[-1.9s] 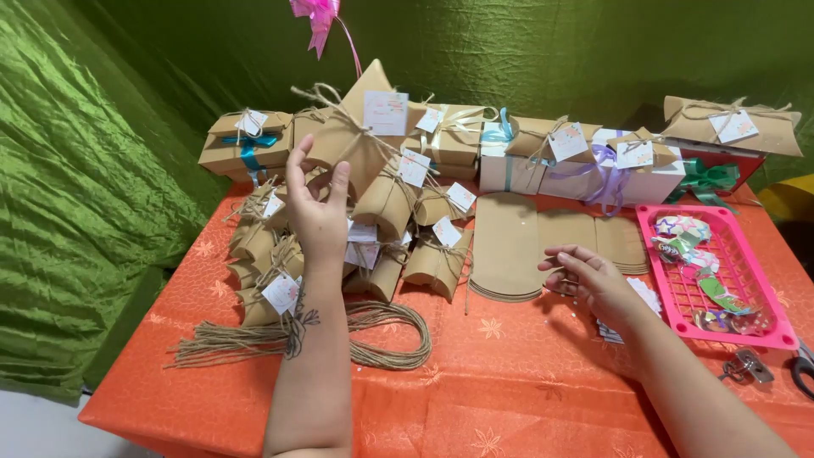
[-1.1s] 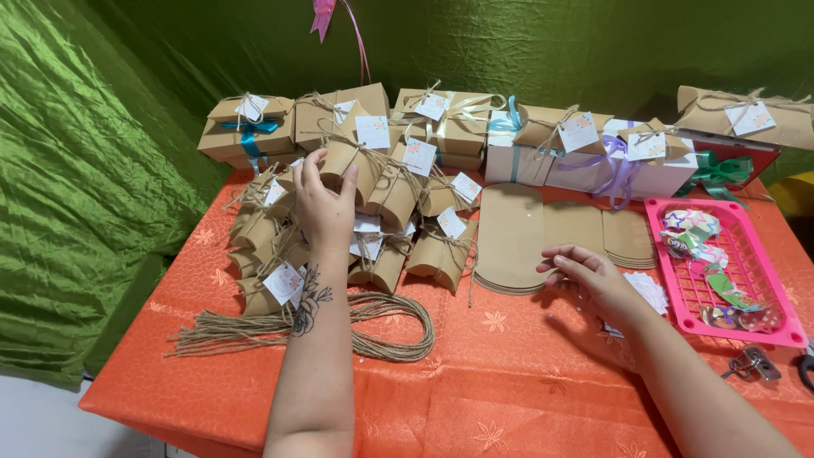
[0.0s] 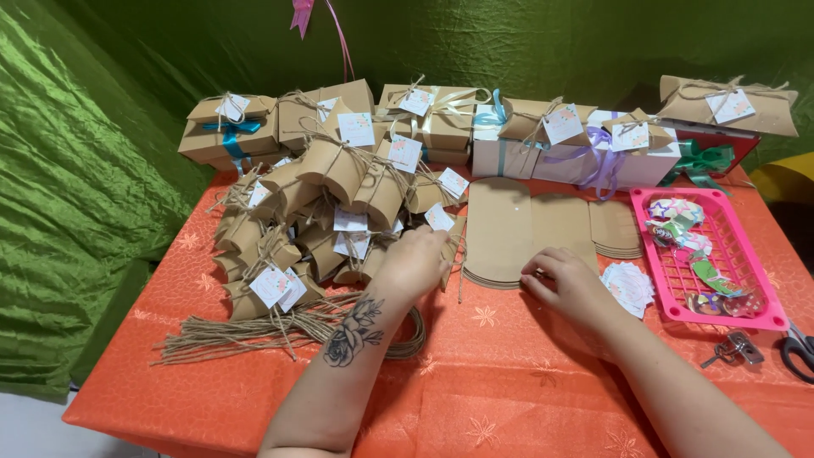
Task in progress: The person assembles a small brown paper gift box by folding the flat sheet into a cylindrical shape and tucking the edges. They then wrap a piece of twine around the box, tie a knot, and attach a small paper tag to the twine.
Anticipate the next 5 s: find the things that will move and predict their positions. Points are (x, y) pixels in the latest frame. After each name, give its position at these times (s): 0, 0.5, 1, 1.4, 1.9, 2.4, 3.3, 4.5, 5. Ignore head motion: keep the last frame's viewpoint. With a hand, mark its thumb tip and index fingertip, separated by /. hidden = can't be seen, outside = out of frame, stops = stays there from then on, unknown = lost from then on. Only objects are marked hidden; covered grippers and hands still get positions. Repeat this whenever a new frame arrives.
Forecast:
foldable brown paper pillow box blank: (562, 233) (562, 233) (562, 233) (562, 233) (562, 233) (562, 233) (562, 233) (574, 225) (581, 209)
left hand: (446, 263)/(445, 244) (492, 306)/(489, 280) (488, 302)/(489, 277) (487, 301)/(486, 277) (488, 289)/(490, 264) (496, 288)/(503, 268) (486, 288)/(506, 271) (505, 292)/(511, 263) (492, 252)/(468, 176)
right hand: (525, 281)/(526, 276) (548, 279)/(562, 244) (552, 274)/(557, 243) (552, 276)/(562, 239) (553, 279)/(557, 241) (540, 275)/(536, 257) (551, 274)/(548, 244) (564, 252)/(565, 242) (656, 204)/(648, 215)

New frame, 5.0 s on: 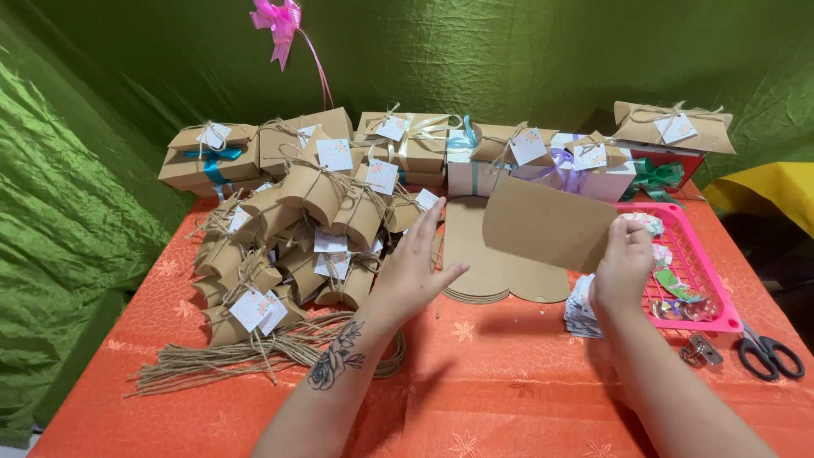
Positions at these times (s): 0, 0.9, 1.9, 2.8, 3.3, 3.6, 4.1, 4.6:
foldable brown paper pillow box blank: (549, 225) (478, 268) (469, 261) (492, 274) (478, 259) (476, 263) (475, 265) (481, 272)
left hand: (467, 268)/(442, 197) (504, 314)/(471, 222) (470, 301)/(474, 221) (486, 295)/(510, 248) (503, 290)/(469, 226) (485, 265)/(469, 238) (493, 268)/(466, 245) (502, 278)/(477, 252)
right hand: (617, 219)/(611, 230) (511, 281)/(499, 239) (522, 260)/(512, 245) (529, 304)/(503, 258) (485, 320)/(492, 233) (478, 309)/(477, 270) (471, 310)/(476, 285) (468, 309)/(478, 291)

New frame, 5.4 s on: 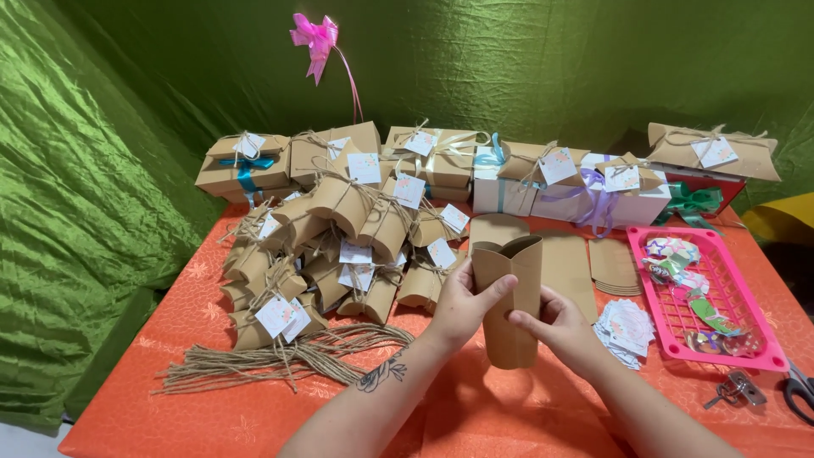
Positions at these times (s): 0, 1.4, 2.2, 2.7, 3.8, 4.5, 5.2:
foldable brown paper pillow box blank: (509, 300) (528, 269) (466, 284) (481, 289) (487, 294) stops
left hand: (512, 278)/(506, 267) (529, 299)/(471, 246) (493, 315)/(502, 241) (499, 317)/(511, 251) (510, 330)/(504, 248) (509, 334)/(522, 260) (522, 336)/(515, 257)
right hand: (512, 314)/(503, 292) (519, 312)/(575, 248) (527, 292)/(528, 277) (527, 293)/(518, 277) (534, 298)/(518, 281) (538, 298)/(523, 288) (548, 314)/(532, 304)

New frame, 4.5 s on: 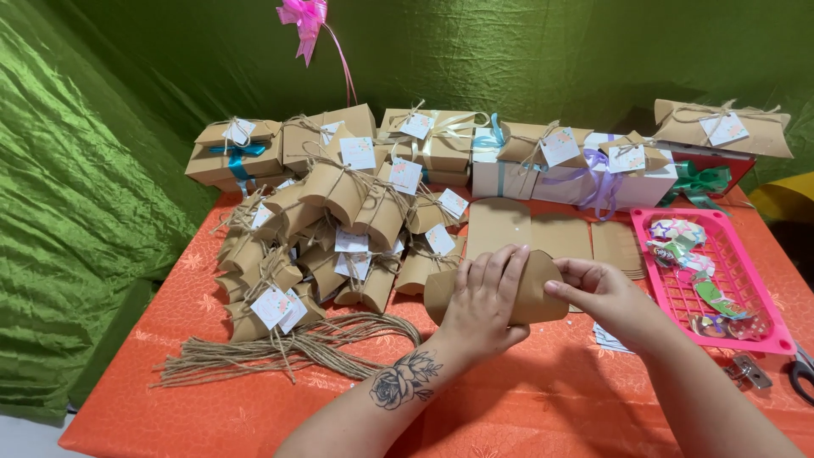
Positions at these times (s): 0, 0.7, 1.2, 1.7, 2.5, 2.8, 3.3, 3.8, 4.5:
foldable brown paper pillow box blank: (496, 289) (494, 285) (490, 287) (498, 292) (497, 290) (507, 284) (520, 322) (528, 328) (518, 328)
left hand: (511, 323)/(525, 247) (524, 325)/(517, 244) (508, 321)/(520, 245) (513, 316)/(529, 255) (521, 311)/(526, 249) (547, 323)/(512, 242) (497, 274)/(579, 293) (527, 297)/(575, 296) (507, 297)/(577, 307)
right hand: (541, 287)/(525, 276) (551, 303)/(534, 293) (535, 296)/(519, 293) (549, 273)/(527, 282) (556, 273)/(548, 266) (553, 275)/(542, 273) (573, 270)/(555, 272) (580, 271)/(564, 269) (573, 276)/(555, 268)

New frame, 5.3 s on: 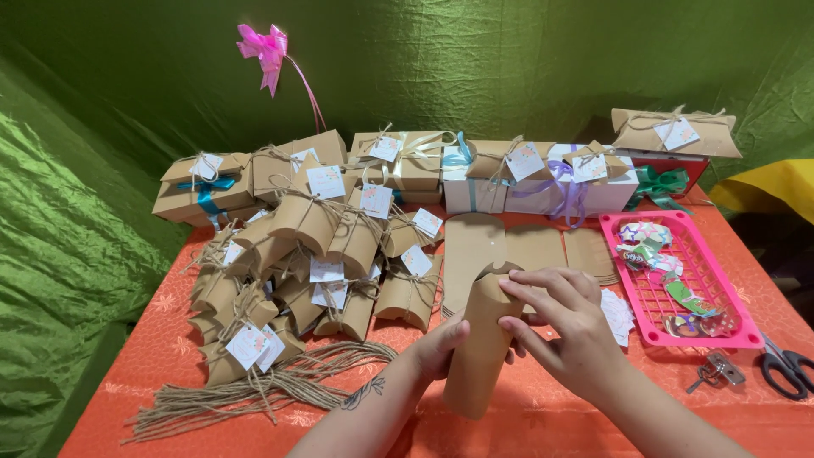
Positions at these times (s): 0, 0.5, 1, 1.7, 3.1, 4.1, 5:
foldable brown paper pillow box blank: (483, 341) (481, 338) (468, 334) (471, 336) (485, 332) stops
left hand: (466, 319)/(522, 315) (473, 326)/(517, 291) (440, 295)/(522, 305) (472, 324)/(509, 297) (450, 270)/(528, 286) (474, 287)/(526, 300) (473, 302)/(497, 277)
right hand: (506, 320)/(504, 284) (499, 319)/(491, 288) (516, 309)/(512, 283) (514, 308)/(490, 301) (528, 281)/(512, 284) (517, 291)/(528, 285) (501, 314)/(503, 279)

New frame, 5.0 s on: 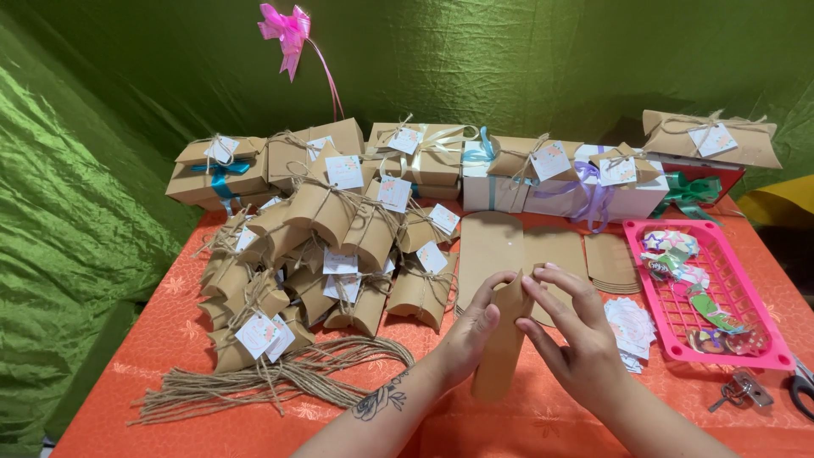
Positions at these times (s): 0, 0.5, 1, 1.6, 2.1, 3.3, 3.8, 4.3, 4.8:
foldable brown paper pillow box blank: (505, 337) (503, 342) (504, 336) (496, 346) (489, 349) (482, 346) (497, 346) (528, 357) (578, 391)
left hand: (497, 306)/(521, 281) (503, 312)/(525, 276) (514, 315)/(521, 269) (482, 283)/(548, 324) (478, 279)/(537, 278) (464, 275)/(529, 282) (487, 277)/(533, 284) (497, 280)/(532, 288) (564, 414)/(588, 341)
right hand: (524, 320)/(529, 283) (522, 323)/(521, 296) (526, 322)/(524, 301) (537, 317)/(527, 293) (536, 317)/(520, 299) (543, 308)/(539, 301) (516, 324)/(509, 295) (517, 308)/(507, 298) (529, 343)/(512, 312)

